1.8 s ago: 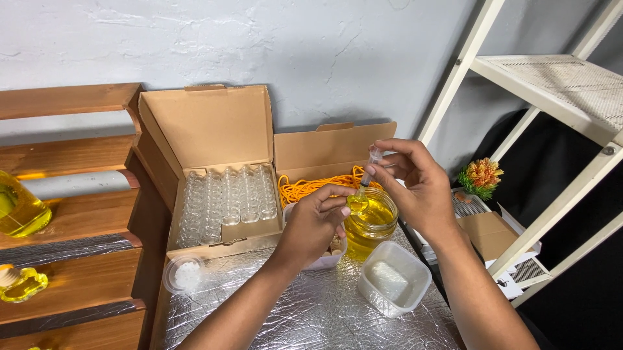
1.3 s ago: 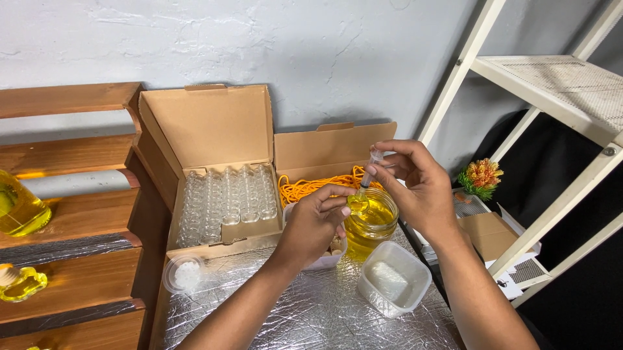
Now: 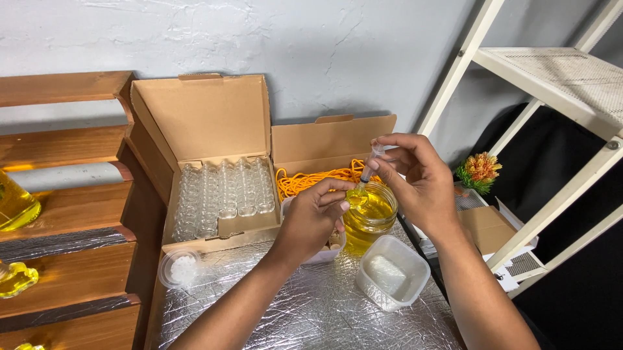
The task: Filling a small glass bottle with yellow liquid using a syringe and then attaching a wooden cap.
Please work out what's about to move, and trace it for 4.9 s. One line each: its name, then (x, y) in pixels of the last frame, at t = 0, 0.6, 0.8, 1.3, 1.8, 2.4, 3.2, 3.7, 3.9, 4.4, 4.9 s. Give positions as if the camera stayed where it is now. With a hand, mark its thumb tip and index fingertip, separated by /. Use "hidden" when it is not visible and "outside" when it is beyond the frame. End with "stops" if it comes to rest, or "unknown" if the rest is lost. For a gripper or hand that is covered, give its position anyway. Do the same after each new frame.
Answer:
small glass bottle: (356, 196) (357, 197) (357, 197) (357, 197) (356, 196) (358, 196) (357, 195) (356, 196) (357, 194) (352, 177) (255, 262)
clear plastic syringe: (371, 164) (371, 165) (373, 163) (386, 171) (384, 176) (400, 242) hidden hidden hidden hidden hidden
left hand: (344, 204)/(353, 184) (343, 204)/(354, 185) (345, 204)/(354, 184) (342, 205)/(351, 185) (344, 205)/(352, 186) (348, 203)/(355, 192) (344, 205)/(354, 186) (345, 204)/(356, 184) (346, 201)/(358, 181) (342, 185)/(355, 159) (244, 276)/(249, 249)
right hand: (374, 163)/(383, 139) (375, 163)/(384, 141) (380, 161)/(391, 137) (389, 162)/(397, 152) (387, 167)/(395, 155) (400, 236)/(388, 226) (387, 225)/(380, 220) (371, 202)/(364, 191) (371, 199)/(365, 187) (363, 187)/(358, 173) (271, 270)/(261, 252)

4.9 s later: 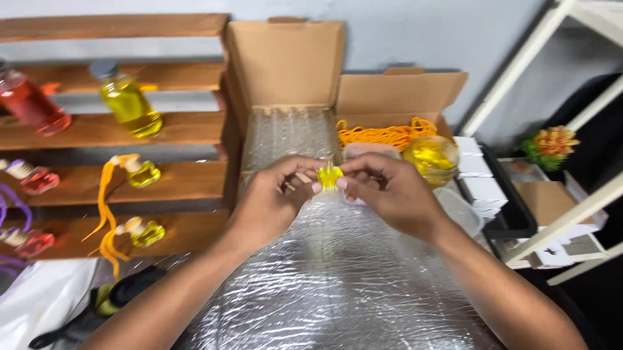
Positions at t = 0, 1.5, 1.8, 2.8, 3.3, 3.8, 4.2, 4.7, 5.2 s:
small glass bottle: (330, 176) (317, 209) (318, 209) (316, 207) (314, 208) (313, 207) (314, 207) (314, 206) hidden
left hand: (319, 187)/(326, 163) (303, 217)/(313, 204) (304, 217)/(313, 205) (309, 219)/(312, 205) (307, 222)/(310, 208) (306, 220)/(312, 201) (306, 220)/(313, 200) (303, 219)/(312, 198) (293, 224)/(301, 216)
right hand: (344, 186)/(336, 168) (330, 216)/(324, 203) (331, 218)/(325, 204) (341, 212)/(339, 190) (265, 169)/(258, 174) (265, 169)/(266, 180) (266, 170)/(267, 181) (263, 168)/(252, 180) (292, 213)/(271, 202)

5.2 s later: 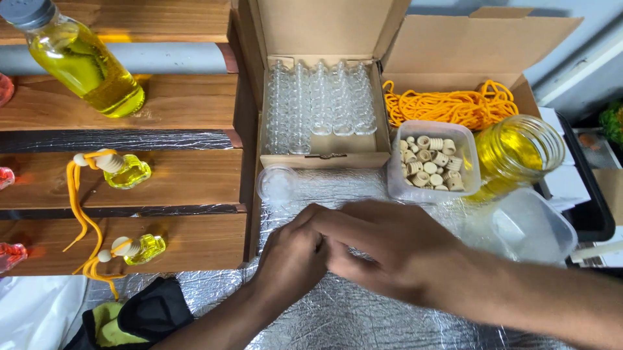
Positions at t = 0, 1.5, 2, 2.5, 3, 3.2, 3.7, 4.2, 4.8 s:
tiny translucent plastic stopper: hidden (352, 215) (351, 216) (357, 217) (379, 220) (380, 227) (373, 258) (367, 253) (367, 254)
left hand: (324, 240)/(331, 230) (343, 232)/(349, 218) (343, 234)/(348, 219) (344, 234)/(349, 220) (345, 236)/(350, 210) (349, 241)/(348, 209) (368, 264)/(374, 253) (364, 259)/(364, 246) (364, 258)/(363, 249)
right hand: (335, 248)/(309, 238) (360, 223)/(352, 214) (360, 225)/(352, 212) (365, 230)/(362, 225) (385, 222)/(382, 226) (383, 229)/(381, 231) (371, 262)/(369, 265) (372, 260)/(362, 255) (372, 264)/(364, 254)

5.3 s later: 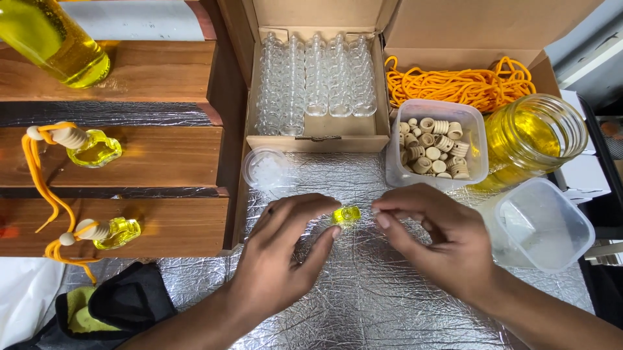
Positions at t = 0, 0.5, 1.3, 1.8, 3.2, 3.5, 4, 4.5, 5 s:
small glass bottle: (346, 215) (344, 215) (339, 216) (338, 218) (360, 271) (359, 259) (361, 257) (362, 254) (364, 251)
tiny translucent plastic stopper: (374, 211) hidden hidden hidden (357, 249) (358, 238) (364, 232) (367, 229) (366, 227)
left hand: (337, 233)/(336, 205) (342, 225)/(346, 206) (339, 223)/(345, 207) (335, 225)/(345, 211) (351, 285)/(358, 270) (350, 284)/(360, 256) (347, 269)/(357, 249) (343, 264)/(350, 243) (337, 256)/(350, 246)
right hand: (382, 225)/(377, 206) (363, 222)/(351, 207) (362, 227)/(347, 212) (355, 232)/(343, 215) (361, 291)/(360, 240) (358, 278)/(362, 232) (360, 277)/(368, 223) (362, 274)/(371, 222) (364, 272)/(370, 219)

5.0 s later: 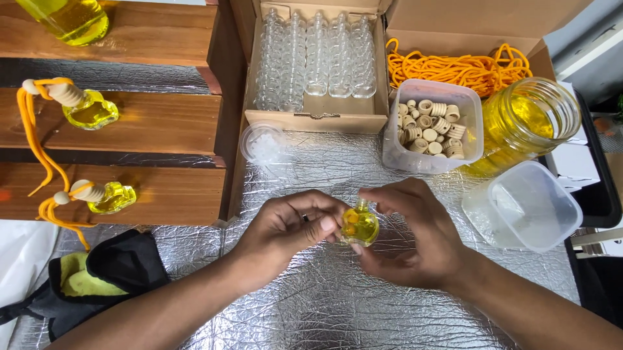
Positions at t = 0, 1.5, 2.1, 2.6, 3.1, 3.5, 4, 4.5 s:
small glass bottle: (360, 225) (360, 203) (344, 215) (352, 239) (343, 212) (342, 203) (344, 194) (338, 174)
tiny translucent plastic stopper: (363, 201) hidden (345, 199) (359, 219) (342, 198) (342, 198) (347, 188) (340, 165)
left hand: (334, 227)/(347, 219) (335, 222)/(354, 214) (336, 228)/(334, 161) (344, 242)/(351, 184) (338, 235)/(335, 198) (332, 216)/(338, 193) (326, 203)/(342, 181) (324, 183)/(339, 164)
right hand: (359, 248)/(367, 194) (369, 218)/(367, 197) (348, 237)/(346, 193) (349, 263)/(358, 223) (342, 235)/(343, 190) (348, 221)/(345, 187) (351, 213)/(353, 180) (351, 187)/(357, 165)

